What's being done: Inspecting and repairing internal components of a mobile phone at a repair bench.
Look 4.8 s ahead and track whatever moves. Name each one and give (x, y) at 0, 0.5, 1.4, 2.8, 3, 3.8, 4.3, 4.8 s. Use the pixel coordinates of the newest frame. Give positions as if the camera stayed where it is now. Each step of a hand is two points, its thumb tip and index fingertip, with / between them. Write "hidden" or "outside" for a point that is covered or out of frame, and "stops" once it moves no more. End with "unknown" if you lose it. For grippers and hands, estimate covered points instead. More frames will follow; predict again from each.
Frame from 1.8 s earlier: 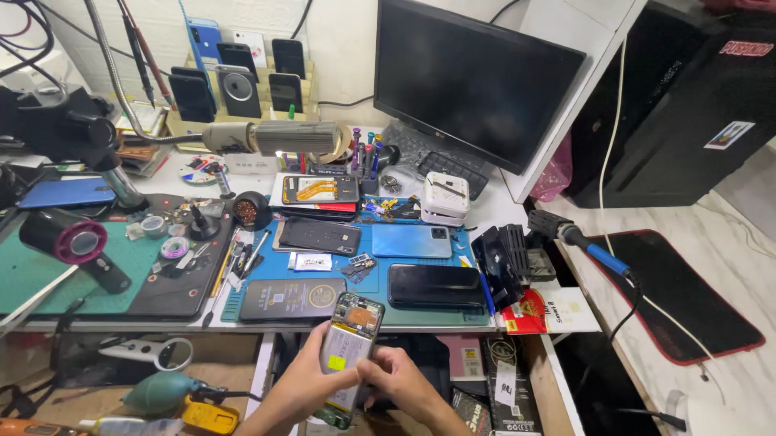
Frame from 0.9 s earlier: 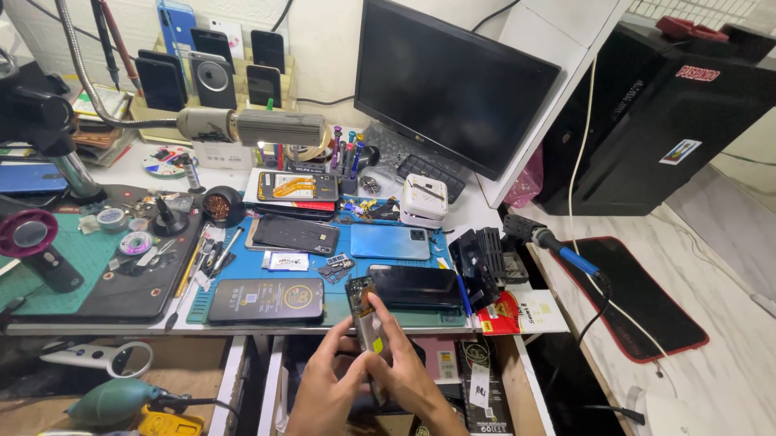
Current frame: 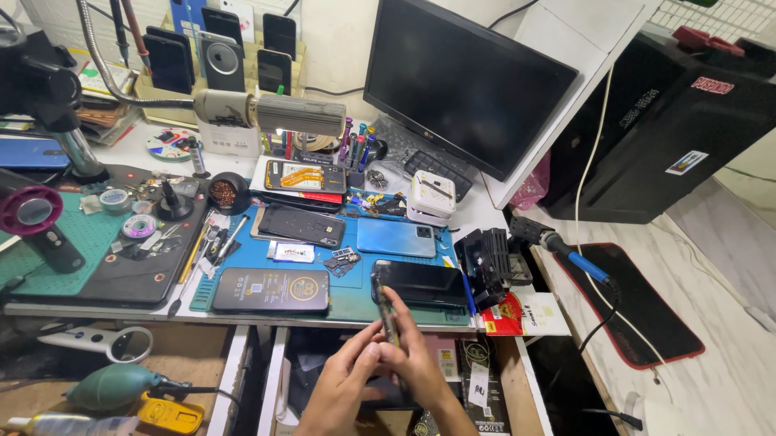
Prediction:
opened phone with exposed battery: (389, 325) (370, 336) (384, 331) (471, 312) stops
left hand: (376, 347)/(382, 322) (353, 330)/(371, 331) (355, 355)/(362, 340) (332, 258)/(338, 254) (347, 259)/(349, 252) (348, 259)/(350, 259) (339, 254)/(345, 255) (351, 258)/(347, 260)
right hand: (379, 346)/(385, 289) (388, 331)/(403, 279) (387, 339)/(372, 354) (462, 318)/(455, 302) (461, 318)/(455, 303) (468, 315)/(463, 299) stops

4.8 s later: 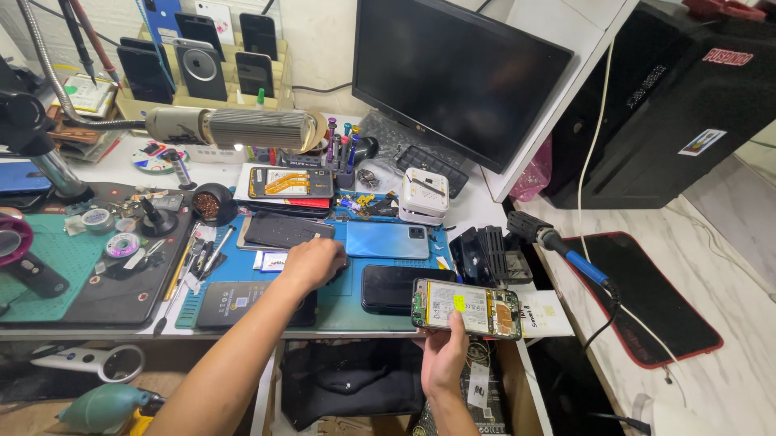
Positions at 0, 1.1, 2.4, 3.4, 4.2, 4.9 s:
left hand: (341, 260)/(338, 261) (335, 258)/(332, 260) (343, 262)/(341, 264) (332, 251)/(335, 254) (332, 251)/(332, 253) (345, 258)/(346, 247)

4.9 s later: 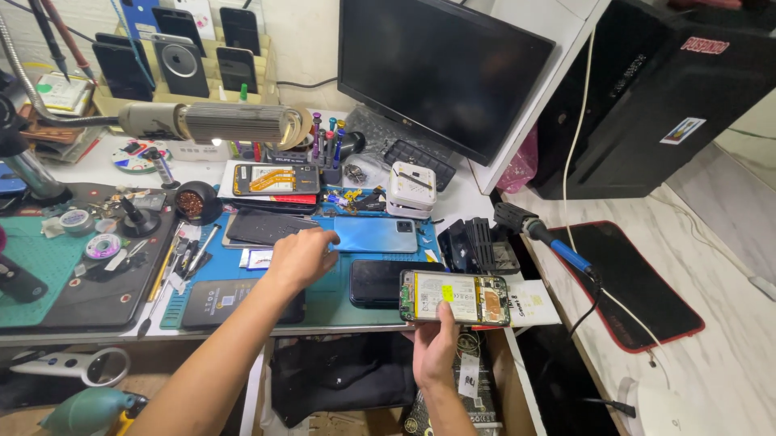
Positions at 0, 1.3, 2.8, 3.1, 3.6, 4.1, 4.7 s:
opened phone with exposed battery: (455, 298) (386, 322) (439, 304) (388, 316) (399, 300) (400, 272) (395, 276)
left hand: (334, 254)/(334, 243) (364, 373)/(293, 324) (307, 331)/(259, 284) (358, 367)/(340, 283) (382, 341)/(386, 249) (384, 301)/(401, 226) (391, 299)/(381, 227)
right hand: (445, 306)/(442, 286) (384, 337)/(372, 317) (433, 313)/(429, 295) (384, 328)/(380, 320) (391, 314)/(363, 302) (419, 308)/(399, 319) (443, 307)/(426, 299)

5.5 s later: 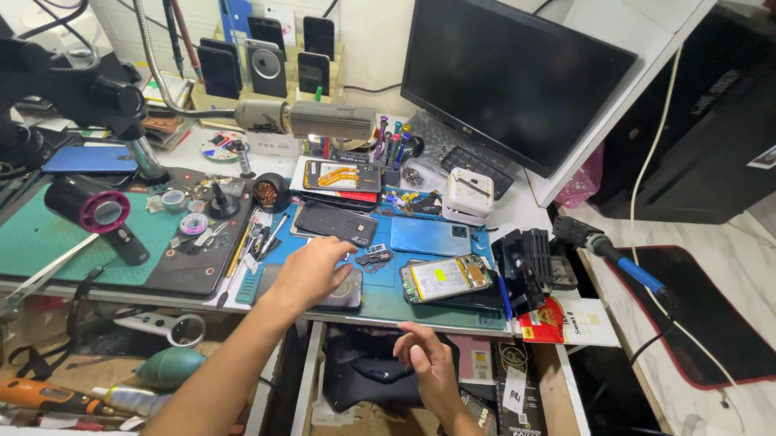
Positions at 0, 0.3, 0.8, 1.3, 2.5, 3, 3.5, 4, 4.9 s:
small black phone speaker module: (376, 263) (376, 263) (376, 263) (378, 242) (417, 318) (417, 319) (414, 325) stops
left hand: (350, 268)/(353, 253) (364, 263)/(362, 258) (356, 252)/(359, 256) (357, 246)/(364, 247) (410, 325)/(416, 322) (418, 318)/(415, 305) (412, 308)/(415, 312) (388, 261)/(389, 261) (407, 281)/(397, 300)
right hand: (414, 347)/(398, 327) (426, 339)/(410, 322) (432, 337)/(414, 324) (431, 336)/(410, 326) (416, 328)/(415, 336) (415, 329)/(417, 343) (413, 334)/(417, 345) (412, 331)/(415, 342) (414, 337)/(415, 336)

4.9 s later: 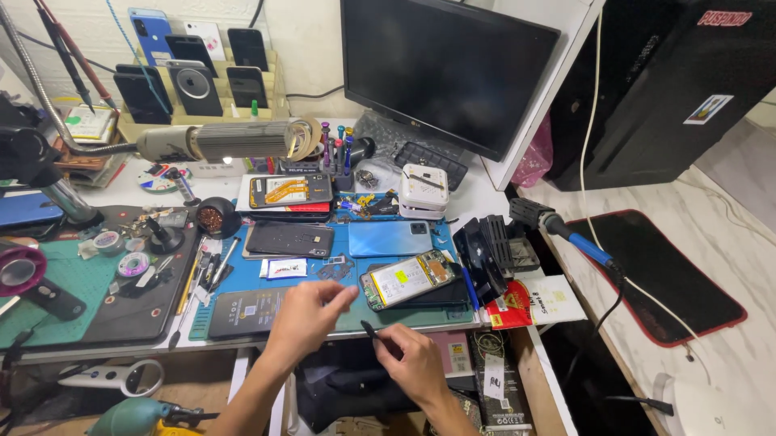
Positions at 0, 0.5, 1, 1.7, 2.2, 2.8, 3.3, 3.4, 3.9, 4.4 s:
small black phone speaker module: (371, 333) (368, 340) (374, 326) (392, 317) stops
left hand: (357, 288)/(352, 309) (357, 335)/(360, 353) (361, 333)/(360, 348) (374, 335)/(374, 327) (376, 334)/(374, 333) (381, 329)/(377, 328) (383, 324)/(375, 329) (382, 323)/(374, 329) (382, 313)/(376, 323) (348, 268)/(345, 273)
right hand: (376, 343)/(377, 342) (383, 336)/(378, 335) (398, 321)/(379, 338) stops

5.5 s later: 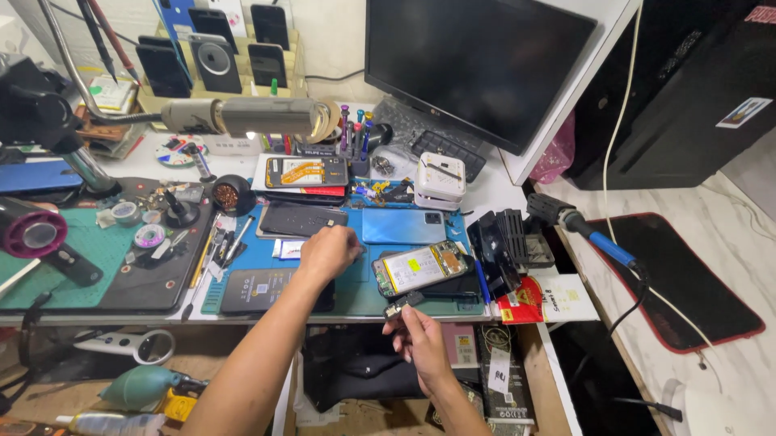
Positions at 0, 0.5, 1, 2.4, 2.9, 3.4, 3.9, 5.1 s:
left hand: (357, 250)/(355, 251) (353, 253)/(352, 252) (395, 317)/(391, 307) (401, 310)/(400, 306) (397, 317)/(391, 316) (393, 307)/(391, 315) (366, 254)/(362, 265) (397, 329)/(395, 320)
right hand: (404, 307)/(391, 324) (405, 307)/(392, 325) (410, 310)/(395, 330) (419, 304)/(404, 327) (416, 309)/(402, 333) (413, 308)/(398, 329) (413, 310)/(400, 329) (408, 313)/(399, 342)

